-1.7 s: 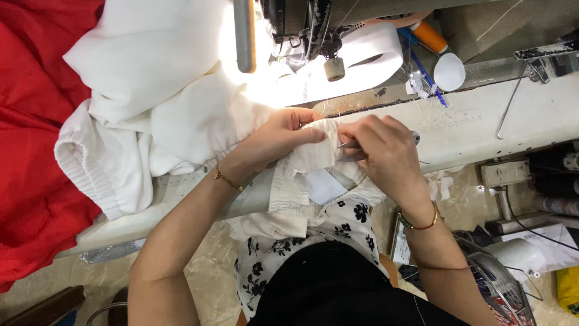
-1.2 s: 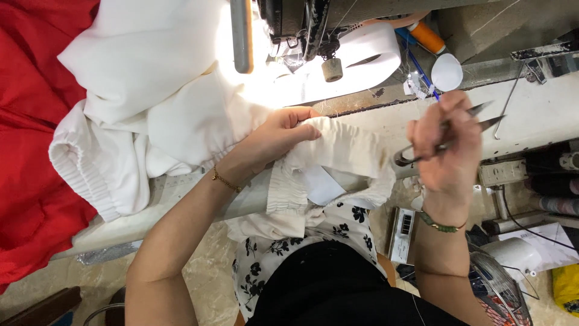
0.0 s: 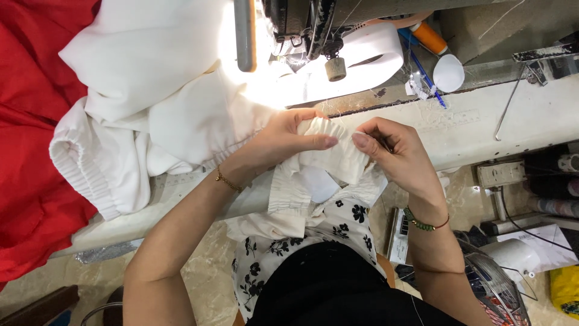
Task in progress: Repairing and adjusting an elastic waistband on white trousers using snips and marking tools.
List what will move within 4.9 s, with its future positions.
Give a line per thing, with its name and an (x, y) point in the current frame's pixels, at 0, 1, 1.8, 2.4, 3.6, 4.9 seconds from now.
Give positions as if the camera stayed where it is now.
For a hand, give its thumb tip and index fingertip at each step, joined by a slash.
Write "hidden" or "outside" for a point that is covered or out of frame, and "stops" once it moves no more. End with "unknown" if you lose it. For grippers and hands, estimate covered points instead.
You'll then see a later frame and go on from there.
metal thread snips: (385, 143) (380, 146) (391, 146) (398, 153) (396, 150) (398, 157)
left hand: (332, 143)/(335, 133) (328, 164)/(331, 139) (319, 156)/(334, 131) (319, 150)/(330, 121) (324, 149)/(331, 121) (331, 156)/(335, 126)
right hand: (356, 139)/(355, 142) (349, 140)/(350, 142) (357, 144)/(359, 131) (350, 143)/(352, 133) (371, 134)/(374, 129) (367, 141)/(372, 140)

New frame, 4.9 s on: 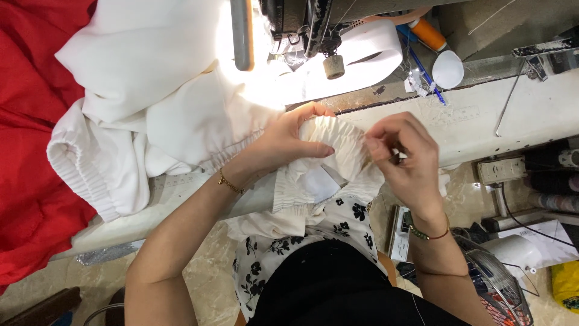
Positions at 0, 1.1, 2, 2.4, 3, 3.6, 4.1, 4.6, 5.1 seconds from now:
white trousers with elastic waistband: (322, 172) (315, 181) (318, 181) (311, 184) (317, 181) (324, 181) (327, 192) (330, 202) (332, 220)
metal thread snips: (398, 154) hidden (384, 162) (379, 166) (391, 170) (414, 154) (487, 128) (478, 124) (478, 124)
left hand: (331, 154)/(335, 124) (333, 169)/(339, 143) (334, 166)/(344, 154) (330, 163)/(334, 155) (332, 169)/(336, 157) (335, 156)/(331, 152) (315, 147)/(323, 157) (317, 158)/(328, 171) (352, 216)/(335, 167)
right hand: (367, 139)/(372, 138) (343, 163)/(353, 159) (347, 153)/(368, 160) (335, 162)/(348, 154) (369, 145)/(383, 168) (357, 149)/(362, 125) (424, 119)/(443, 88) (362, 210)/(361, 173) (368, 186)/(367, 184)

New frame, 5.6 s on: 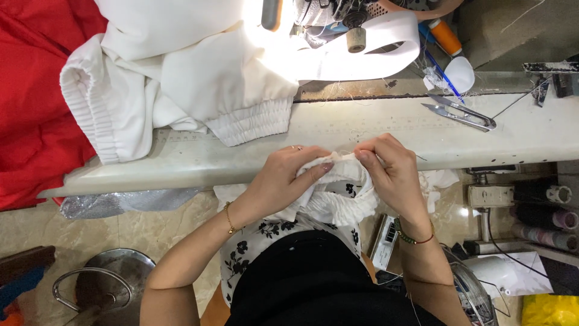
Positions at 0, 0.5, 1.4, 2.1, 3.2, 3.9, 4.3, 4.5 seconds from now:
white trousers with elastic waistband: (326, 192) (316, 170) (324, 153) (328, 145) (321, 142) stops
metal thread snips: (462, 113) (462, 113) (453, 119) (448, 108) (348, 82) (341, 73) stops
left hand: (328, 170)/(330, 160) (321, 126)/(326, 127) (312, 84)/(316, 90) (312, 80)/(320, 88) (308, 72)/(321, 80) (309, 72)/(320, 82) (309, 72)/(319, 85) (310, 74)/(319, 87)
right hand: (358, 150)/(357, 151) (344, 155)/(355, 130) (443, 129)/(453, 115) (441, 123)/(441, 114) (334, 112)/(350, 96) (327, 89)/(351, 97) (327, 93)/(356, 102) (327, 92)/(355, 102)

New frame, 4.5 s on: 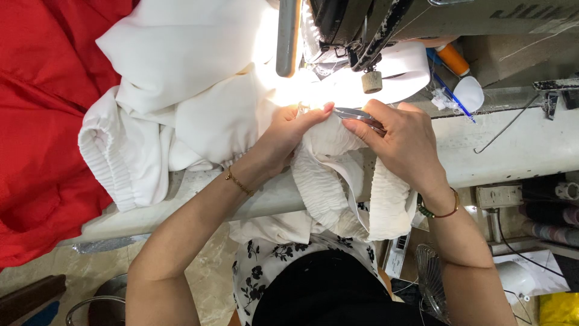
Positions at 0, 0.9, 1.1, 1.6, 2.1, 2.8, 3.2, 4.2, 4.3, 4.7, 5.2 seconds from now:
metal thread snips: (364, 118) (364, 120) (365, 120) (370, 114) (365, 119) (366, 121) (382, 111) (366, 121) stops
right hand: (346, 127)/(373, 133) (345, 127)/(371, 135) (346, 126)/(374, 134) (350, 122)/(373, 129) (346, 128)/(374, 131) (348, 129)/(372, 133) (362, 114)/(378, 125) (345, 135)/(369, 136) (345, 135)/(365, 136) (345, 132)/(368, 134) (347, 131)/(374, 137)

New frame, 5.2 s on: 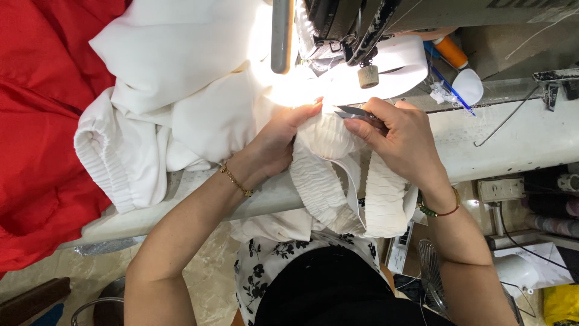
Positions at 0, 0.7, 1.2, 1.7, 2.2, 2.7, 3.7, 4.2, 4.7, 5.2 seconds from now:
metal thread snips: (366, 117) (366, 116) (377, 116) (382, 112) (370, 119) (376, 116) (366, 122) (365, 121) (367, 122) (376, 117)
left hand: (317, 105)/(333, 107) (318, 106)/(333, 107) (320, 104)/(337, 108) (334, 125)/(339, 119) (334, 128)/(341, 119) (337, 128)/(341, 119) (333, 123)/(341, 122) (333, 122)/(342, 122) (334, 123)/(341, 122) (337, 129)/(341, 120)
right hand: (346, 128)/(374, 134) (347, 128)/(370, 136) (348, 127)/(365, 109) (355, 114)/(361, 118) (344, 122)/(350, 118) (352, 114)/(362, 110) (352, 131)/(367, 129) (351, 131)/(369, 132) (351, 130)/(370, 133) (358, 126)/(365, 109)

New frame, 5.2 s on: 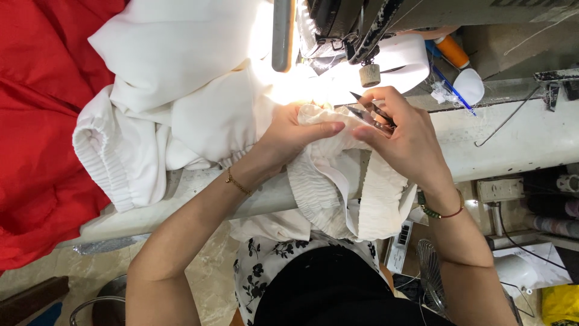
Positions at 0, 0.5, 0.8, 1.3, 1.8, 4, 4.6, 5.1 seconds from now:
white trousers with elastic waistband: (338, 176) (336, 176) (338, 175) (336, 177) (338, 178) (334, 192) (331, 197) (329, 205)
metal thread snips: (376, 115) (378, 110) (379, 111) (367, 121) (383, 107) (412, 115) stops
left hand: (337, 127)/(341, 118) (339, 134)/(342, 126) (336, 123)/(343, 120) (337, 127)/(345, 123) (335, 124)/(343, 122) (289, 315)/(267, 274) (306, 148)/(307, 158) (337, 179)/(332, 162)
right hand: (358, 124)/(365, 107) (353, 109)/(361, 112) (358, 123)/(377, 98) (355, 129)/(373, 129) (369, 114)/(376, 117) (360, 144)/(359, 136) (353, 166)/(352, 159) (352, 174)/(348, 167)

